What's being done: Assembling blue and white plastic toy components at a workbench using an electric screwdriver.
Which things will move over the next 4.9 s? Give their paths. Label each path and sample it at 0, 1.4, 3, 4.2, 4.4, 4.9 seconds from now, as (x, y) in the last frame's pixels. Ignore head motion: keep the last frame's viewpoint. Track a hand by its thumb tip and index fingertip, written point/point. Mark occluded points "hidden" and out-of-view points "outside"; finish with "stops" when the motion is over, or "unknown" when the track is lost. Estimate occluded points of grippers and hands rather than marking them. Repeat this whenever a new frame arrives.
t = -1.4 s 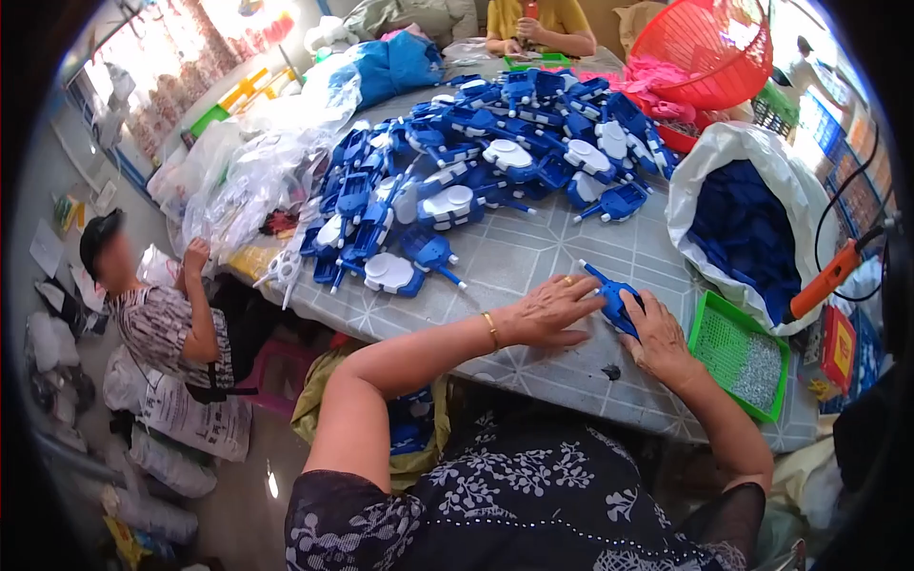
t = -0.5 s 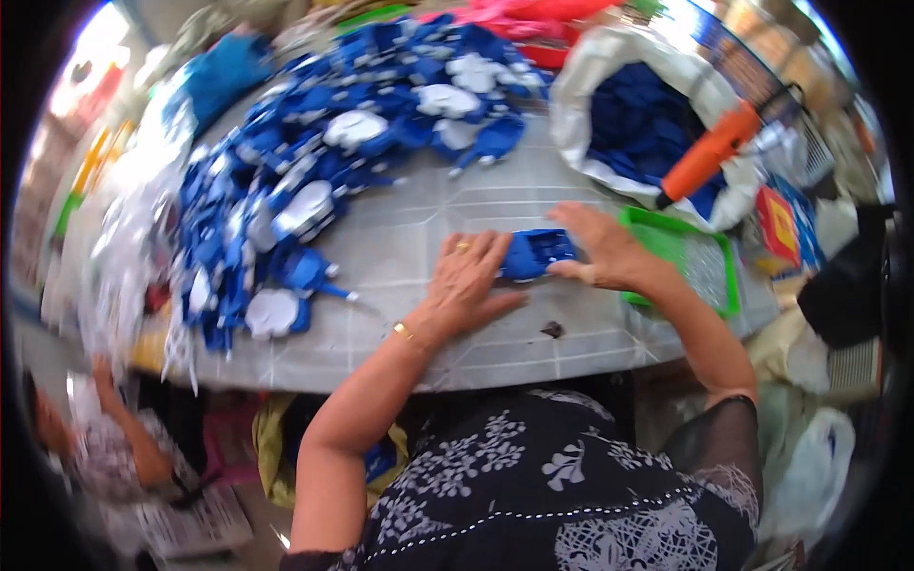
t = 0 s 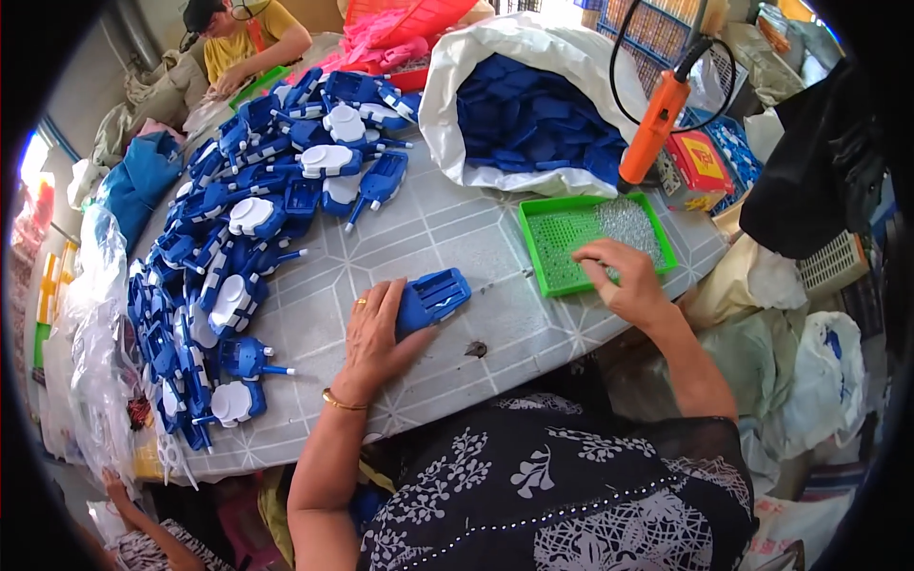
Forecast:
blue and white toy body: (423, 303) (400, 324) (420, 312) (423, 314) (422, 311) (412, 318)
blue plastic cover: hidden (411, 289) (438, 297) (439, 300) (434, 300) (430, 309)
left hand: (428, 332)/(405, 280) (399, 285)/(422, 279) (435, 339)/(415, 285) stops
right hand: (587, 267)/(579, 253) (444, 294)/(402, 266) (469, 311)/(434, 288) (473, 317)/(433, 291) (468, 316)/(430, 291) (543, 243)/(550, 210)

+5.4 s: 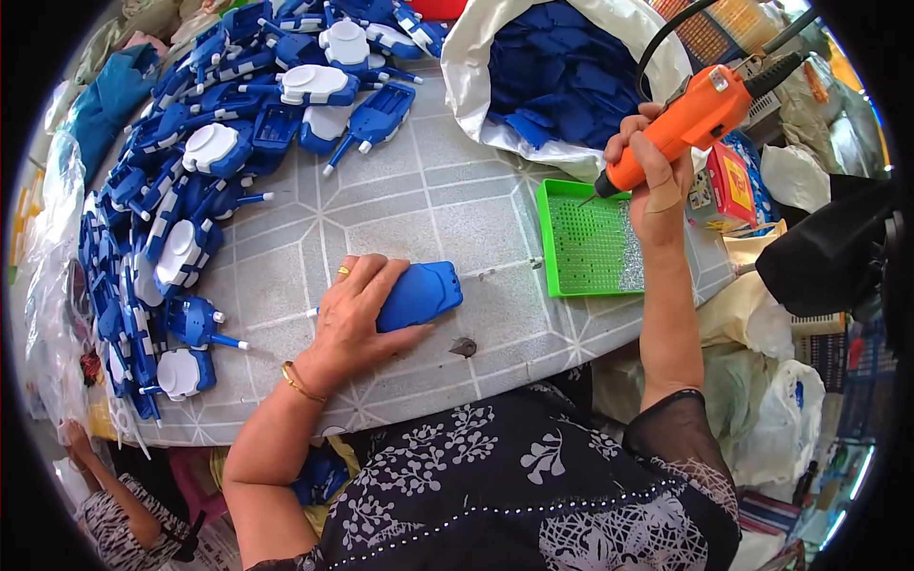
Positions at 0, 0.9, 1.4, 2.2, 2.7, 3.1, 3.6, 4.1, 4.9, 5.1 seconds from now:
blue and white toy body: (404, 297) (404, 298) (400, 294) (405, 289) (405, 288) (406, 290) (225, 463) hidden hidden hidden
blue plastic cover: (427, 291) (428, 291) (421, 288) (426, 281) (426, 281) (427, 283) (234, 449) hidden hidden hidden
orange electric screwdriver: (680, 126) (649, 133) (676, 136) (494, 193) (486, 196) (474, 224) (628, 169) (641, 130) (691, 137) (691, 137)
blue and white toy body: (190, 320) (190, 320) (190, 320) (190, 320) (190, 320) (190, 320) (190, 320) (190, 320) (199, 310) (210, 297)
left hand: (418, 328)/(407, 267) (417, 329)/(407, 264) (421, 322)/(403, 261) (427, 319)/(405, 259) (428, 317)/(404, 258) (430, 318)/(409, 259) (264, 467)/(220, 437) (218, 377)/(194, 349) (236, 322)/(235, 304) (246, 295)/(214, 282)
right hand: (641, 131)/(641, 103) (595, 128)/(609, 136) (629, 120)/(641, 123) (476, 190)/(496, 169) (462, 200)/(489, 191) (436, 229)/(474, 230) (609, 139)/(615, 133) (593, 127)/(596, 105) (515, 128)/(517, 111) (548, 116)/(547, 108)

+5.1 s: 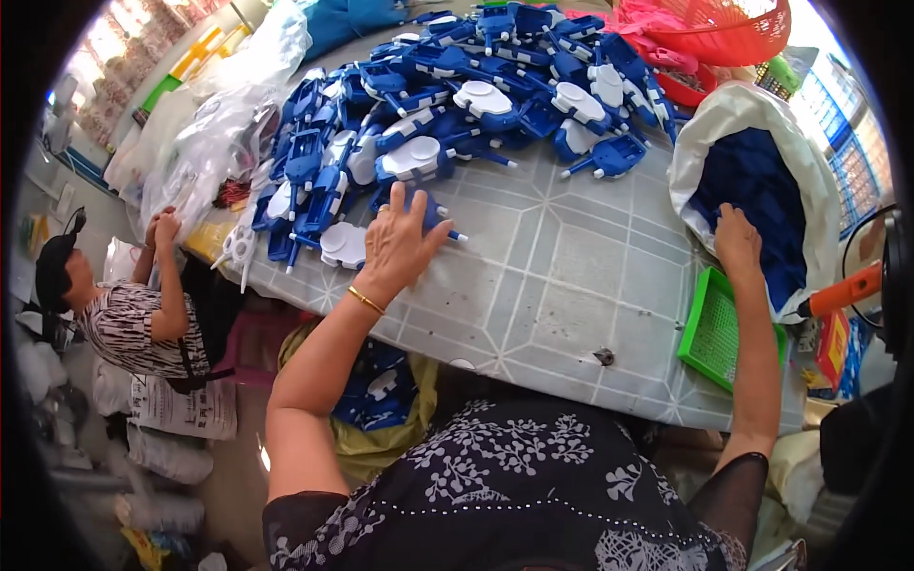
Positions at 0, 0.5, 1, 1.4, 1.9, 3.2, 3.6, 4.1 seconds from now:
orange electric screwdriver: (845, 291) (845, 291) (845, 291) (845, 291) (845, 291) (845, 291) (814, 253) (786, 262)
blue and white toy body: (414, 210) (434, 194) (523, 228) (571, 259) (577, 271) (573, 273) (579, 271) (581, 274)
blue plastic cover: hidden (703, 213) (624, 253) (633, 276) (614, 269) (590, 277) stops
left hand: (443, 228)/(422, 202) (456, 221)/(442, 190) (494, 247)/(510, 230) (563, 282)/(575, 235) (578, 303)/(583, 239) (570, 304)/(579, 255) stops
right hand: (720, 218)/(721, 212) (720, 204)/(716, 198) (621, 277)/(618, 245) (636, 304)/(628, 257) (611, 293)/(616, 245) (655, 304)/(663, 274) (805, 255)/(823, 238) (766, 261)/(762, 276)

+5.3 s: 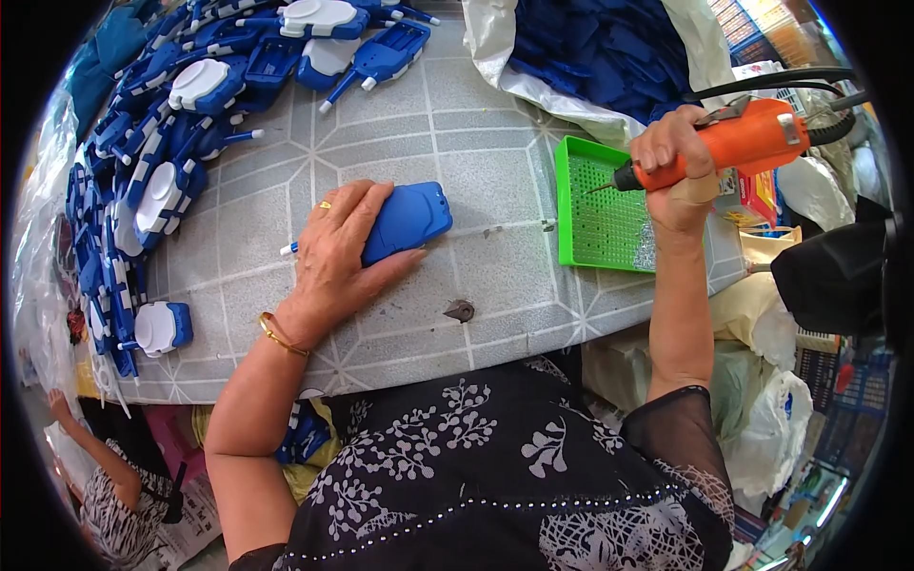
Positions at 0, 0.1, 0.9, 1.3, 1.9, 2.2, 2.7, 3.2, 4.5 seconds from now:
orange electric screwdriver: (721, 143) (722, 139) (483, 96) (471, 100) (496, 110) (472, 109) (362, 98) (650, 109) (782, 133)
blue and white toy body: (394, 223) (394, 223) (399, 221) (398, 221) (399, 223) (401, 221) (399, 223) (218, 441) hidden
blue plastic cover: (418, 214) (418, 214) (422, 213) (423, 212) (422, 214) (425, 213) (421, 214) (228, 425) hidden
blue and white toy body: (161, 327) (161, 327) (161, 327) (161, 327) (161, 327) (161, 327) (161, 327) (161, 327) (409, 241)
left hand: (412, 255)/(390, 187) (412, 255)/(391, 188) (419, 255)/(396, 189) (421, 255)/(401, 189) (418, 256)/(400, 190) (421, 256)/(400, 192) (422, 257)/(409, 188) (250, 445)/(204, 409) (413, 223)/(399, 172)
right hand: (675, 125)/(680, 129) (681, 115)/(682, 125) (508, 78)/(519, 90) (500, 84)/(515, 99) (516, 94)/(533, 120) (499, 97)/(522, 119) (438, 120)/(471, 125) (620, 87)/(622, 86) (542, 62)/(542, 54)

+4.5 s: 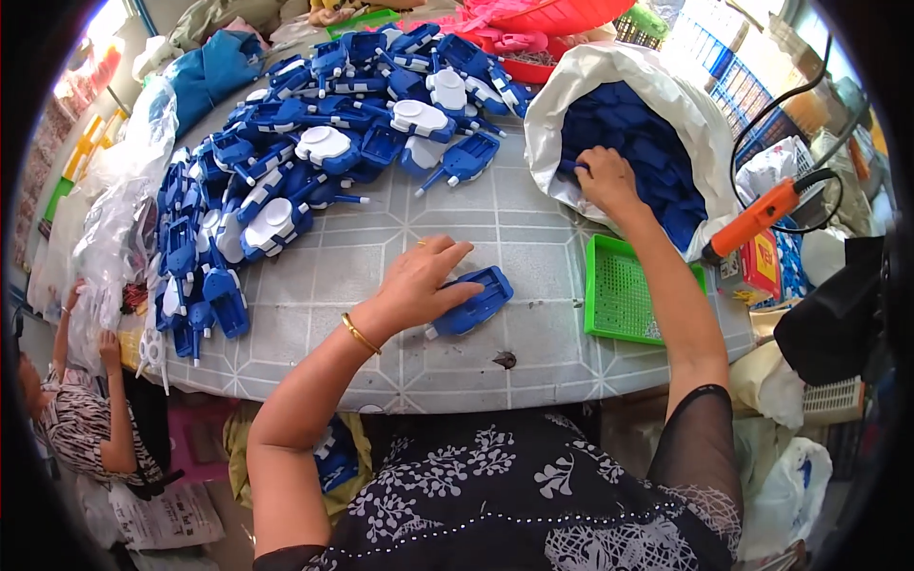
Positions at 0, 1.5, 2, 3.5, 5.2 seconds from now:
orange electric screwdriver: (754, 218) (754, 218) (754, 218) (754, 218) (689, 205)
blue and white toy body: (471, 301) (439, 316) (451, 296) (462, 296) hidden
blue plastic cover: hidden (469, 310) (490, 282) (480, 293) hidden
left hand: (475, 290)/(468, 251) (454, 290)/(463, 289) (469, 325)/(450, 271) (474, 322)/(467, 271) unknown
right hand: (579, 171)/(580, 164) (495, 332)/(455, 291) (506, 311)/(485, 265) (530, 310)/(518, 280) (654, 194)/(663, 194)

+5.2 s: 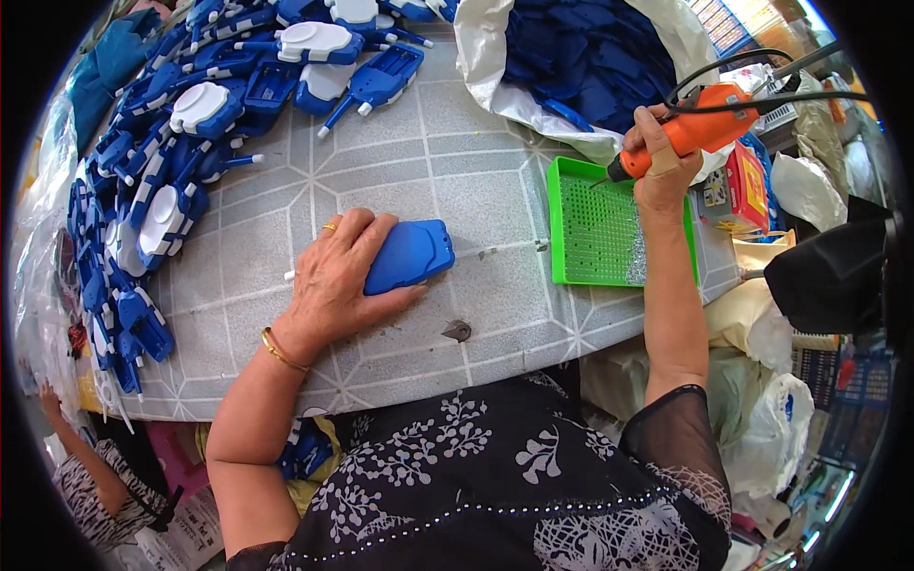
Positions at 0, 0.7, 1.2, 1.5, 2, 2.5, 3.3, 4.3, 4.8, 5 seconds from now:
orange electric screwdriver: (688, 130) (701, 136) (506, 137) (500, 141) (493, 151) (521, 141) (797, 149) stops
blue and white toy body: hidden hidden hidden hidden hidden hidden hidden (346, 282) (418, 246) (436, 248)
right hand: (636, 111)/(647, 112) (654, 110)/(659, 113) (486, 131)/(499, 131) (486, 136)/(502, 129) (473, 151)/(497, 154) (464, 169)/(490, 162) (267, 174)/(249, 162) (415, 245)/(388, 239) (446, 232)/(418, 209) (456, 233)/(432, 214)

